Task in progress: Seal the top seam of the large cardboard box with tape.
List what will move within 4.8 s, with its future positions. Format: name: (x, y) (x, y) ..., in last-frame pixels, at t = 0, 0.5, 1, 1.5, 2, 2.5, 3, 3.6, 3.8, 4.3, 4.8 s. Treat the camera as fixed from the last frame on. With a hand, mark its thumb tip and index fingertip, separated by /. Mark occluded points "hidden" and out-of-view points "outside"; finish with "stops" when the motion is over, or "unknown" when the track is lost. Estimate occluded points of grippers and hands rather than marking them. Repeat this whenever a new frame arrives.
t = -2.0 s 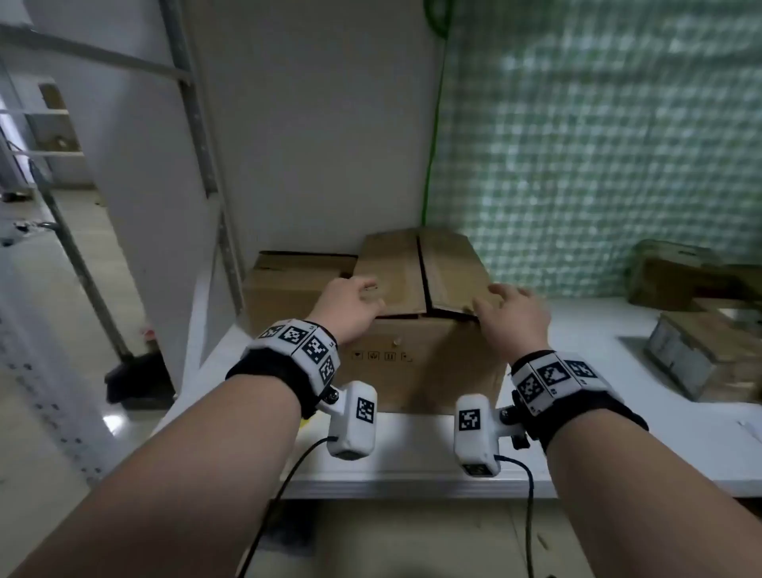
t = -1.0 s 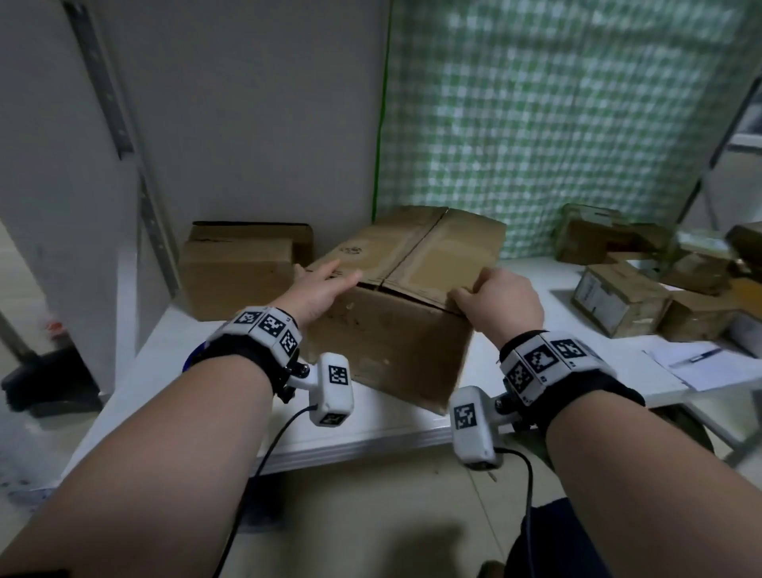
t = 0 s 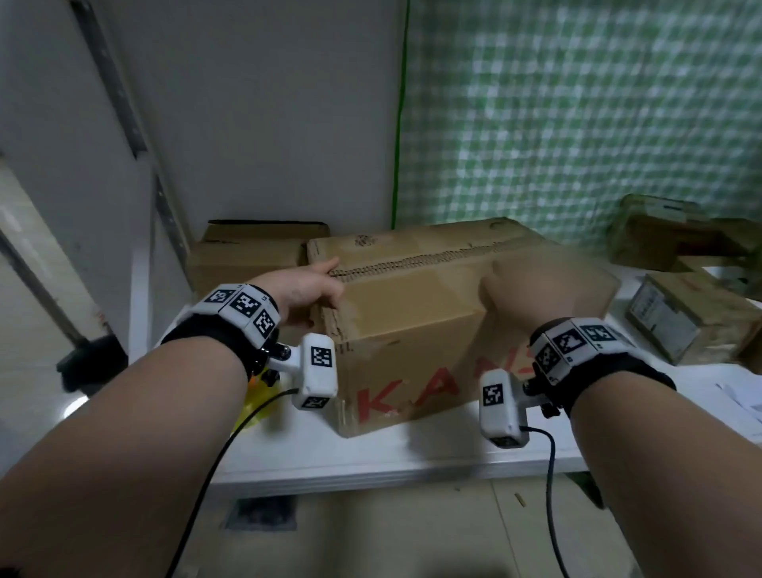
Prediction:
large cardboard box with red letters: (452, 319) (475, 333) (477, 332) (477, 332) (477, 332) (477, 332) (474, 348) (441, 386) stops
yellow tape roll in blue and orange dispenser: (258, 399) (258, 399) (226, 380) (224, 316) (369, 190) (539, 233) (507, 249) (428, 276) (432, 277) (435, 279) (409, 280)
left hand: (340, 311)/(348, 262) (319, 299)/(317, 281) (253, 414)/(242, 359) (202, 294)/(215, 295) (302, 212)/(363, 200) (471, 335)/(428, 252) (402, 381)/(407, 279) (349, 313)/(349, 301) (327, 222)/(343, 251) (342, 246)/(352, 249) (241, 265)/(252, 268)
right hand: (490, 277)/(496, 264) (473, 287)/(502, 289) (358, 303)/(374, 281) (379, 264)/(382, 269) (449, 177)/(381, 212) (542, 183)/(526, 199) (513, 185)/(508, 209) (438, 199)/(438, 229) (442, 201)/(441, 234) (442, 198)/(440, 234) (381, 204)/(399, 239)

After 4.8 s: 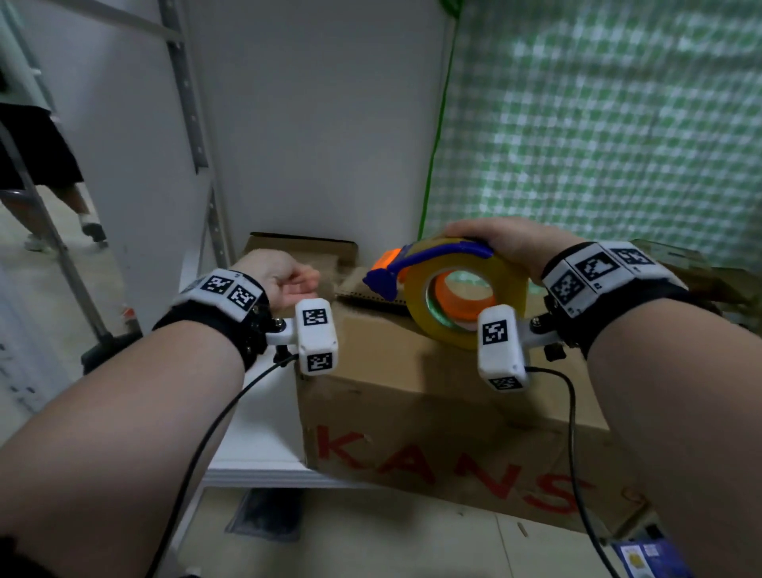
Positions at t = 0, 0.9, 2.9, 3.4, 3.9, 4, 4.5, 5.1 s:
large cardboard box with red letters: (464, 393) (464, 393) (464, 393) (464, 393) (464, 393) (464, 393) (464, 393) (489, 394)
yellow tape roll in blue and orange dispenser: (460, 291) (399, 279) (390, 291) (405, 282) (420, 283) (421, 285) (532, 307) (518, 300)
left hand: (299, 271)/(309, 275) (292, 295)/(294, 304) (334, 304)/(345, 333) (361, 343)/(353, 294) (366, 337)/(342, 286) (367, 334)/(339, 286) (370, 342)/(360, 286) (377, 375)/(395, 326)
right hand: (436, 228)/(445, 259) (392, 226)/(395, 235) (366, 272)/(387, 270) (383, 232)/(413, 238) (399, 232)/(427, 249) (401, 233)/(426, 250) (505, 257)/(525, 283) (493, 247)/(510, 271)

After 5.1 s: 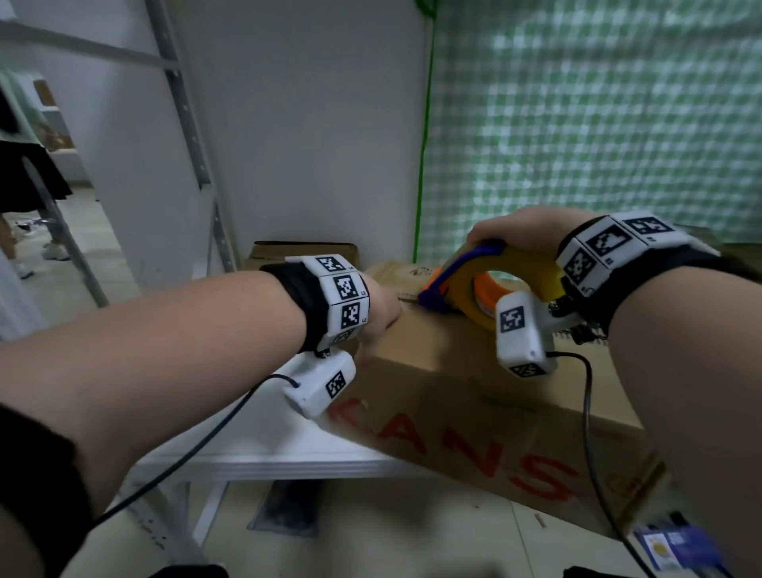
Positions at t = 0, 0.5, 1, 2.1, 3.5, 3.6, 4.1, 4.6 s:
large cardboard box with red letters: (482, 381) (502, 377) (500, 369) (528, 373) (542, 386) (517, 372) (488, 375) (500, 359)
yellow tape roll in blue and orange dispenser: (494, 286) (515, 270) (605, 295) (643, 309) (618, 322) (577, 314) (587, 359) (594, 431)
left hand: (365, 367)/(384, 320) (461, 318)/(416, 314) (468, 319)/(412, 296) (544, 349)/(501, 295) (521, 396)/(488, 376) (479, 381)/(460, 359) (505, 376)/(468, 335) (482, 360)/(457, 302)
right hand: (465, 237)/(486, 259) (495, 211)/(512, 243) (579, 237)/(598, 266) (635, 243)/(654, 274) (616, 247)/(618, 285) (573, 246)/(571, 280) (571, 279)/(574, 308) (589, 369)/(583, 392)

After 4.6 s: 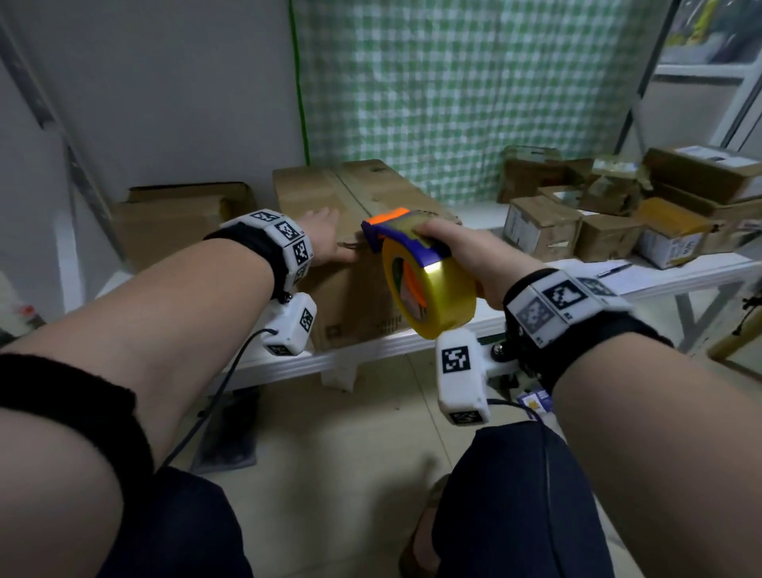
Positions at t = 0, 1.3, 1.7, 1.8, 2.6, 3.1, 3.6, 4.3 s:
yellow tape roll in blue and orange dispenser: (423, 274) (419, 319) (422, 295) (424, 293) (479, 298) (435, 276) (441, 290) (441, 290)
left hand: (356, 254)/(333, 210) (383, 241)/(376, 209) (392, 251)/(373, 224) (394, 253)/(371, 229) (372, 279)/(359, 223) (342, 269)/(331, 213) (345, 267)/(333, 211) (335, 280)/(326, 217)
right hand: (414, 226)/(414, 247) (412, 267)/(410, 282) (419, 245)/(418, 253) (423, 242)/(421, 256) (474, 262)/(477, 282) (430, 283)/(440, 287) (436, 241)/(439, 252) (329, 262)/(352, 220)

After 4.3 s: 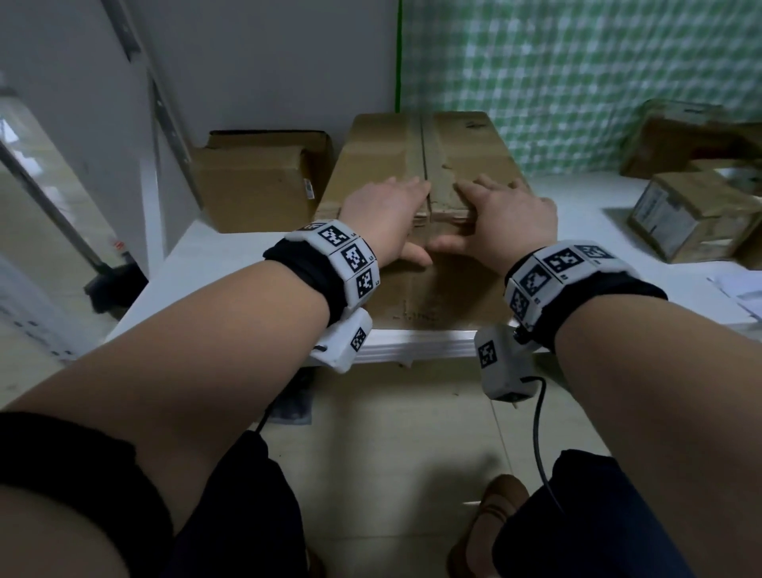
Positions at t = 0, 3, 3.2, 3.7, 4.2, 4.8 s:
left hand: (431, 266)/(428, 184) (435, 150)/(409, 165) (427, 216)/(421, 186) (432, 239)/(424, 201) (502, 243)/(489, 179) (512, 236)/(495, 175)
right hand: (427, 243)/(457, 190) (455, 177)/(441, 178) (449, 205)/(432, 195) (441, 233)/(432, 197) (565, 219)/(554, 226) (535, 270)/(548, 276)

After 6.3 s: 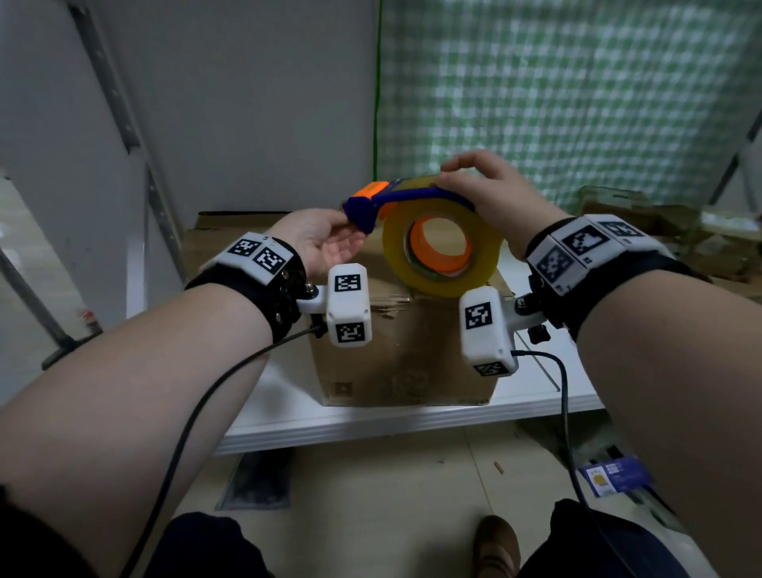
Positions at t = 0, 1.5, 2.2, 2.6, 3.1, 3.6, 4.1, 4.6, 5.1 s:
yellow tape roll in blue and orange dispenser: (436, 236) (429, 237) (433, 258) (401, 266) (386, 268) (368, 280) (367, 281) (372, 279) (362, 288)
left hand: (350, 220)/(357, 226) (339, 239)/(346, 243) (285, 271)/(281, 280) (271, 287)/(271, 302) (271, 299)/(272, 315) (297, 317)/(297, 331) (302, 330)/(302, 342) (277, 292)/(301, 310) (308, 298)/(314, 284)
right hand: (434, 173)/(436, 168) (419, 166)/(441, 189) (397, 192)/(425, 217) (368, 207)/(394, 227) (364, 221)/(378, 219) (357, 224)/(366, 222) (352, 224)/(367, 224) (354, 224)/(369, 222) (322, 265)/(353, 243)

